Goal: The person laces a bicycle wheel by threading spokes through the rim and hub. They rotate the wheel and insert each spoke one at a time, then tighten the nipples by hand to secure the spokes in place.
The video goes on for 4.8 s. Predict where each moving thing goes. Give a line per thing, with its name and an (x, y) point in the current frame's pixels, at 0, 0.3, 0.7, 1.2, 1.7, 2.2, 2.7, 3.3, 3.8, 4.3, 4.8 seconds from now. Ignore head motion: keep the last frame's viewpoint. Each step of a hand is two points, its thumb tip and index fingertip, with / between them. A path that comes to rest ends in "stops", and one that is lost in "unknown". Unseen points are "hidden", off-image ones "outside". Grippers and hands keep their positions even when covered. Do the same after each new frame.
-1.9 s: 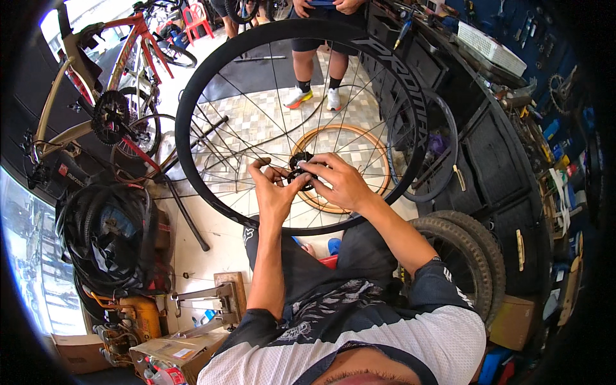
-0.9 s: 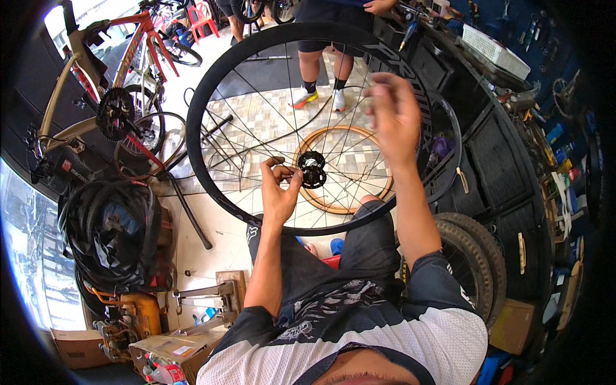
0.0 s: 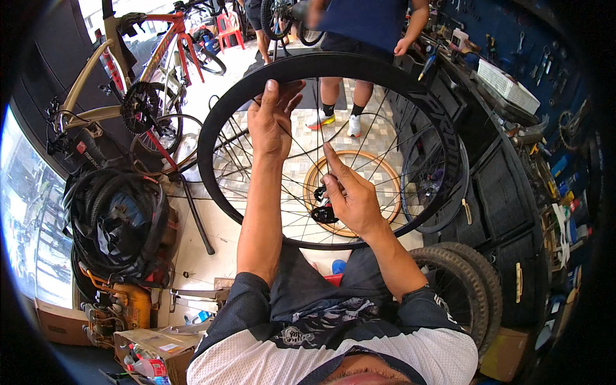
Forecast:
thin black spoke: (321, 135) (308, 128) (302, 128) (302, 129) (297, 129) stops
left hand: (268, 83)/(286, 77) (270, 89)/(283, 87) (281, 87)/(287, 88) (283, 91)/(286, 90) (277, 91)/(286, 90) (280, 90)/(290, 90) (284, 89)/(292, 88) (284, 90)/(287, 86) (281, 93)/(287, 87) (280, 97)/(287, 86) (278, 90)/(280, 86)
right hand: (325, 180)/(326, 144) (318, 170)/(311, 136) (317, 165)/(310, 133) (318, 164)/(311, 134) (312, 165)/(307, 133) (313, 168)/(308, 133) (312, 166)/(308, 131) (311, 166)/(307, 130) stops

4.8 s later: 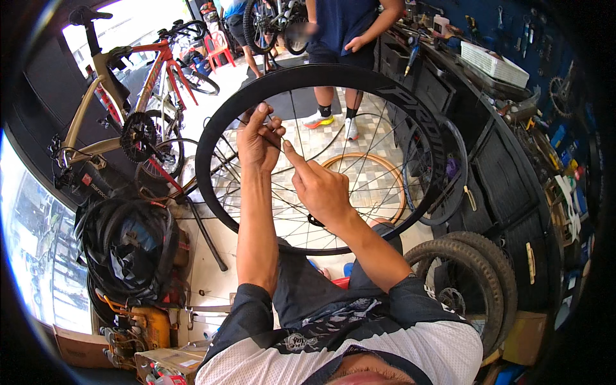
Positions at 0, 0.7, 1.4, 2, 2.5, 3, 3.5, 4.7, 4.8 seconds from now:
left hand: (258, 107)/(261, 103) (270, 121)/(269, 114) (267, 184)/(238, 172) (322, 194)/(312, 180) (322, 194)/(318, 185) (334, 194)/(326, 193) (326, 193)/(325, 194) (330, 198)/(327, 198) (332, 199)/(330, 196)
right hand: (296, 176)/(286, 143) (432, 173)/(455, 157) (437, 125)/(431, 126) (395, 130)/(406, 115) (321, 156)/(330, 144) (309, 168)/(319, 167) (313, 150)/(303, 148) (305, 127)/(302, 127) (303, 129)/(309, 129)

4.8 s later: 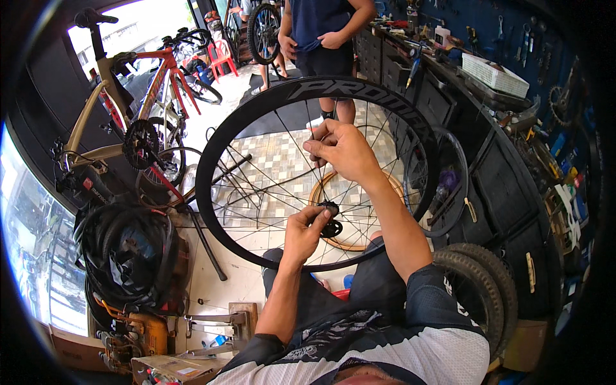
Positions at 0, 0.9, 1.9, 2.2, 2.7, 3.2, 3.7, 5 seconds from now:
left hand: (333, 212)/(331, 210) (320, 219)/(314, 208) (303, 113)/(312, 115) (304, 118)/(311, 117) (320, 162)/(277, 142) (371, 116)/(368, 113) (370, 108)/(368, 110) (363, 107)/(361, 108)
right hand: (305, 144)/(311, 144) (315, 171)/(309, 172) (362, 189)/(353, 180) (370, 167)/(376, 165) (356, 183)/(354, 176) (343, 192)/(347, 193) (349, 184)/(350, 182) (394, 199)/(391, 198)

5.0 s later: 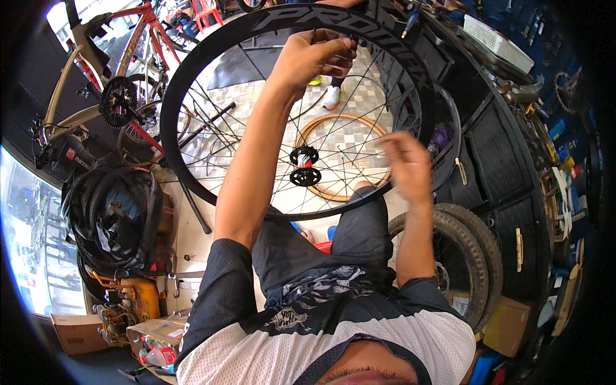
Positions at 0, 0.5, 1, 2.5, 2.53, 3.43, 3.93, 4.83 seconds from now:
thin black spoke: hidden hidden hidden (329, 211) (329, 211) (316, 197) (309, 193) (304, 201)
left hand: (351, 42)/(349, 45) (321, 90)/(311, 69) (285, 158)/(288, 151) (289, 135)/(297, 141) (290, 135)/(298, 140) (290, 132)/(292, 137) (291, 132)/(289, 130) (290, 128)/(291, 130)
right hand: (382, 145)/(379, 144) (435, 86)/(428, 84) (436, 85)/(430, 81) (316, 201)/(311, 177) (315, 201)/(310, 177) (301, 188)/(301, 169) (299, 177)/(298, 163) (310, 226)/(301, 206)

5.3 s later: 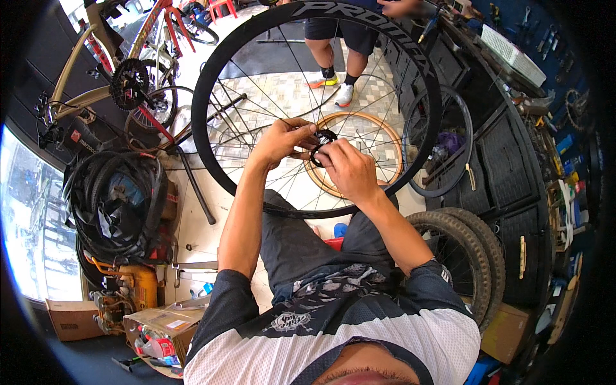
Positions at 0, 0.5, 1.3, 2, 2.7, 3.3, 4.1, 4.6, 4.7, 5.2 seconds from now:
black Promax bicycle wheel: (317, 116) (316, 115) (318, 114) (317, 109) (309, 109) (320, 114) (322, 114) (324, 114) (319, 113) (294, 106)
thin black spoke: (319, 153) (314, 121) (305, 76) hidden hidden hidden hidden hidden hidden hidden
thin black spoke: hidden hidden hidden hidden (359, 108) (324, 109) (314, 110) (301, 118) (298, 117) (313, 127)
left hand: (313, 126)/(314, 132) (305, 124)/(308, 127) (309, 129)/(305, 133) (291, 147)/(297, 123) (253, 148)/(256, 125) (257, 144)/(260, 125) (257, 145)/(259, 126) (268, 143)/(263, 126) (269, 145)/(261, 125) (292, 136)/(273, 119)
right hand: (320, 158)/(325, 153) (314, 124)/(320, 115) (298, 69)/(298, 46) (501, 113)/(497, 100) (352, 119)/(347, 114) (317, 120)/(309, 118) (315, 121)/(306, 120) (302, 129)/(293, 117) (305, 125)/(298, 107) (422, 94)/(426, 78)

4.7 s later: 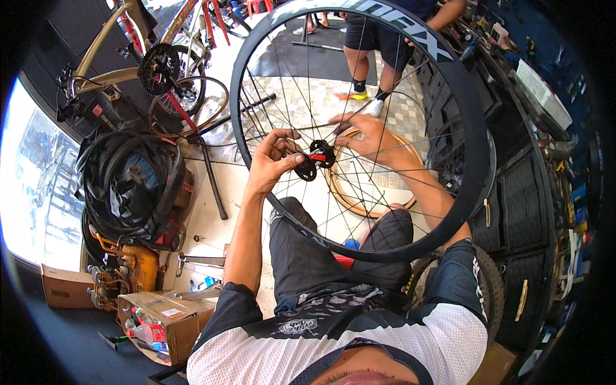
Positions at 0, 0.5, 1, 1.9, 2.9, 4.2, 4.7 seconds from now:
black Promax bicycle wheel: (357, 133) (332, 121) (346, 129) (344, 129) (353, 130) (361, 131) (359, 131)
thin black spoke: (335, 133) (347, 145) (359, 158) (385, 189) (372, 106) (381, 90) (379, 92)
left hand: (302, 158)/(296, 135) (325, 151)/(308, 130) (368, 172)/(346, 141) (342, 158)/(343, 136) (352, 160)/(349, 135) (362, 44)/(366, 46) (361, 45)/(366, 47)
right hand: (341, 142)/(336, 123) (463, 134)/(470, 119) (367, 169)/(365, 157) (389, 207)/(393, 197) (367, 104)/(363, 107) (369, 105)/(379, 82) (367, 106)/(375, 83)

